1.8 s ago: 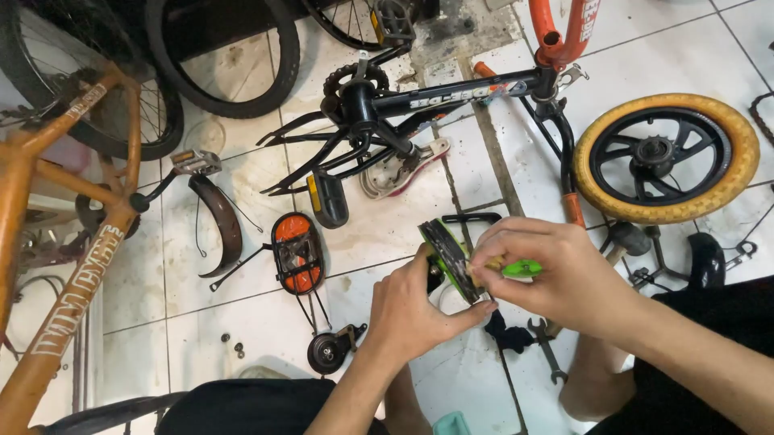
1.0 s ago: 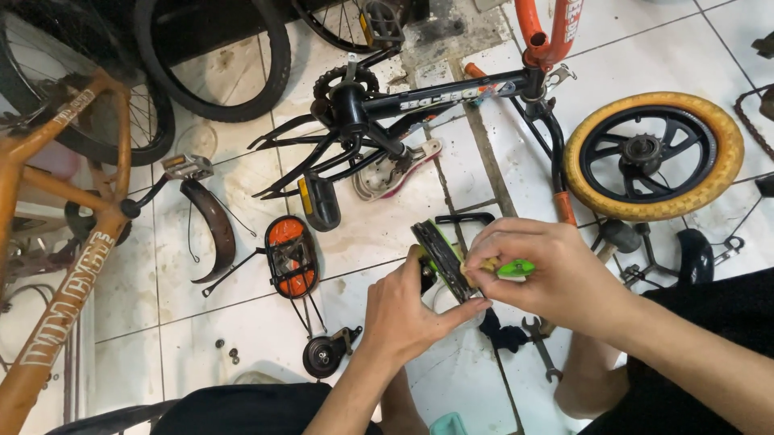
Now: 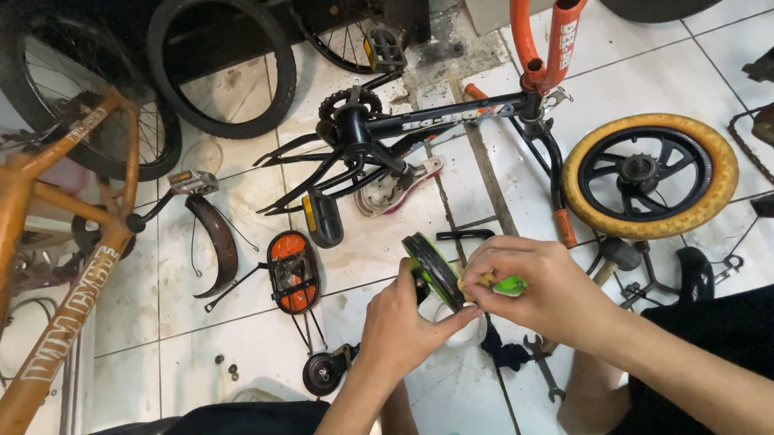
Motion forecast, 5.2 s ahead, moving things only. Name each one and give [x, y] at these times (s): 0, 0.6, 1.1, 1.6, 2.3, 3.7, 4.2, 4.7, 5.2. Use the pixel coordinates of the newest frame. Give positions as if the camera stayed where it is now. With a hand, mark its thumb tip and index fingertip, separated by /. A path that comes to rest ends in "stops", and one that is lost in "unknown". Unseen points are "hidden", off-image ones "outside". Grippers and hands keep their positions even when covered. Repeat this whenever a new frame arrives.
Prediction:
small yellow sponge: [476, 282] [473, 282] [467, 287] [463, 285] [459, 281] [468, 287] [471, 282] stops
left hand: [480, 311]/[426, 278] [469, 319]/[418, 275] [469, 316]/[426, 275] [468, 314]/[419, 271] [446, 308]/[408, 267] [462, 307]/[414, 274] [471, 309]/[415, 277] [476, 321]/[420, 277] [474, 317]/[413, 281]
right hand: [475, 298]/[471, 290] [471, 293]/[469, 288] [469, 298]/[462, 292] [461, 296]/[457, 288] [459, 292]/[455, 284] [462, 297]/[459, 291] stops

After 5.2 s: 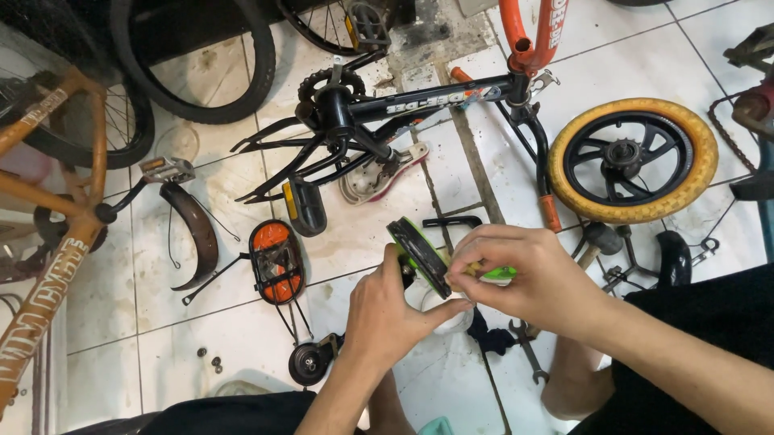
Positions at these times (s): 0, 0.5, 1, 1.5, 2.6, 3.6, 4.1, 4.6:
small yellow sponge: [469, 271] [469, 271] [466, 269] [471, 271] hidden [455, 286] [464, 287] [466, 264]
left hand: [471, 307]/[408, 271] [464, 298]/[409, 270] [467, 303]/[413, 271] [447, 297]/[411, 254] [467, 296]/[409, 261] [462, 301]/[412, 258] [465, 303]/[418, 264] [459, 300]/[409, 257]
right hand: [459, 286]/[453, 282] [458, 288]/[455, 283] [457, 289]/[452, 284] [462, 289]/[459, 284] [464, 293]/[460, 292] [475, 285]/[472, 280] [480, 282]/[473, 270] [468, 281]/[450, 257]

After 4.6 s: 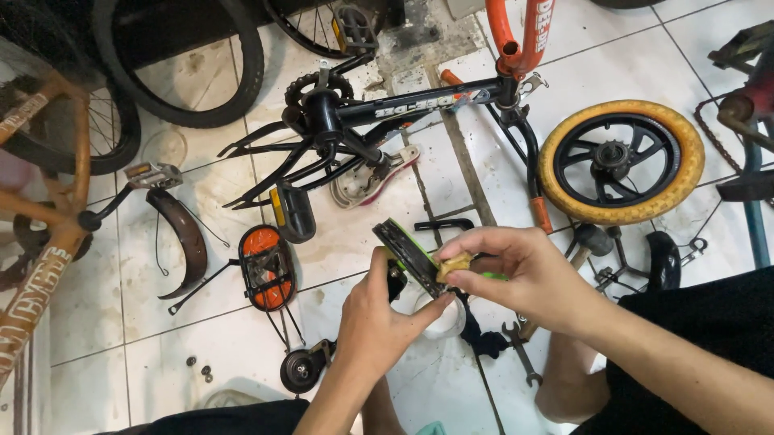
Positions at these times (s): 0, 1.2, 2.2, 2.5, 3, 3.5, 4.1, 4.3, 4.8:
right hand: [456, 282]/[438, 259] [450, 297]/[438, 273] [450, 294]/[442, 277] [449, 290]/[440, 267] [448, 289]/[440, 271] [446, 285]/[440, 270] [445, 288]/[439, 269] [444, 287]/[438, 268] [442, 293]/[436, 263]

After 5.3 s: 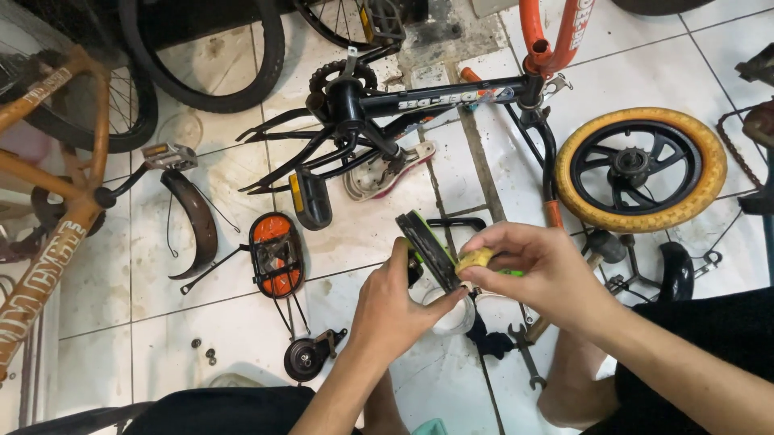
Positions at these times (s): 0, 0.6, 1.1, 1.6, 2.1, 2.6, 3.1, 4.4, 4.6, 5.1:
green training wheel with black bracket: [428, 253] [409, 249] [393, 245] [402, 242] [412, 255] [417, 265] [414, 263] [421, 267] stops
small yellow sponge: [473, 260] [453, 263] [457, 269] [468, 282] [453, 300] hidden hidden [452, 301] [452, 302] hidden
left hand: [461, 295]/[416, 255] [442, 287]/[397, 247] [421, 285]/[380, 249] [426, 284]/[386, 246] [428, 299]/[394, 255] [427, 310]/[396, 262] [428, 307]/[395, 264] [428, 311]/[401, 272] [428, 316]/[401, 280] [427, 314]/[398, 274]
right hand: [468, 282]/[468, 251] [451, 286]/[443, 258] [457, 283]/[471, 272] [469, 292]/[473, 273] [464, 319]/[453, 297] [466, 301]/[457, 307] [439, 307]/[436, 301] [458, 310]/[458, 304] [461, 301]/[458, 304] [461, 301]/[457, 306]

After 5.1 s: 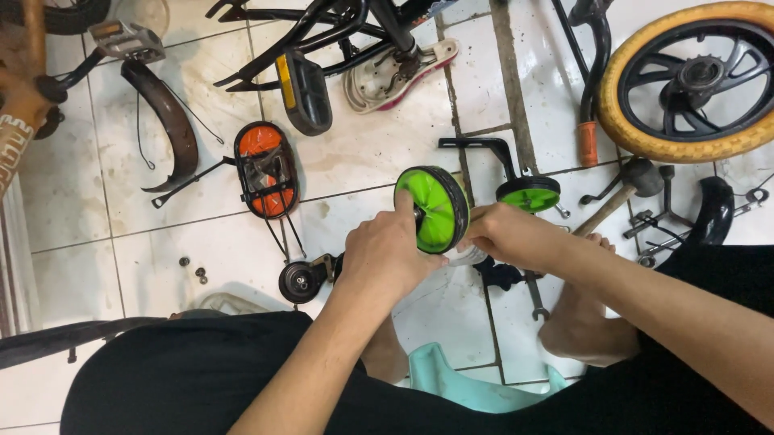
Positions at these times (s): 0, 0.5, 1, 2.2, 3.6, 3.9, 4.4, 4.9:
green training wheel with black bracket: [431, 210] [432, 212] [429, 212] [422, 214] [428, 202] [442, 210] [444, 210] [440, 193]
left hand: [436, 258]/[404, 210] [436, 264]/[404, 210] [428, 264]/[398, 209] [426, 263]/[391, 211] [435, 242]/[427, 229] [445, 253]/[432, 242] [435, 253]/[423, 206] [441, 238]/[439, 226]
right hand: [473, 242]/[469, 248] [465, 253]/[471, 250] [470, 243]/[476, 248] [471, 239]/[461, 241] [455, 214]/[445, 210] [460, 191]/[449, 187] [465, 200]/[450, 186] [485, 214]/[465, 184]

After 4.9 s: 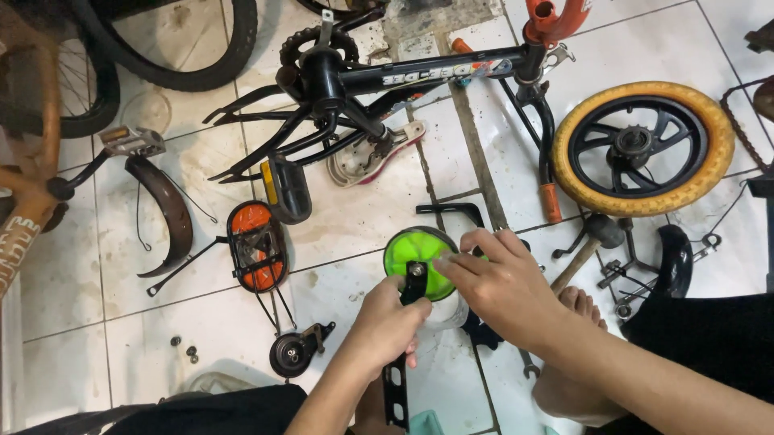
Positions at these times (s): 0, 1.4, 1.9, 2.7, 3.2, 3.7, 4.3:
green training wheel with black bracket: [421, 263] [428, 260] [425, 256] [424, 253] [428, 253] [431, 263] [434, 244]
small yellow sponge: hidden [438, 253] [445, 258] hidden hidden hidden [450, 262]
left hand: [423, 306]/[422, 293] [435, 306]/[426, 281] [428, 307]/[403, 249] [426, 309]/[402, 269] [433, 314]/[424, 277] [430, 321]/[409, 327] [427, 310]/[413, 304]
right hand: [460, 282]/[441, 257] [451, 271]/[435, 251] [460, 278]/[447, 263] [463, 275]/[443, 245] [457, 265]/[451, 258] [461, 274]/[452, 263] [450, 271]/[453, 259]

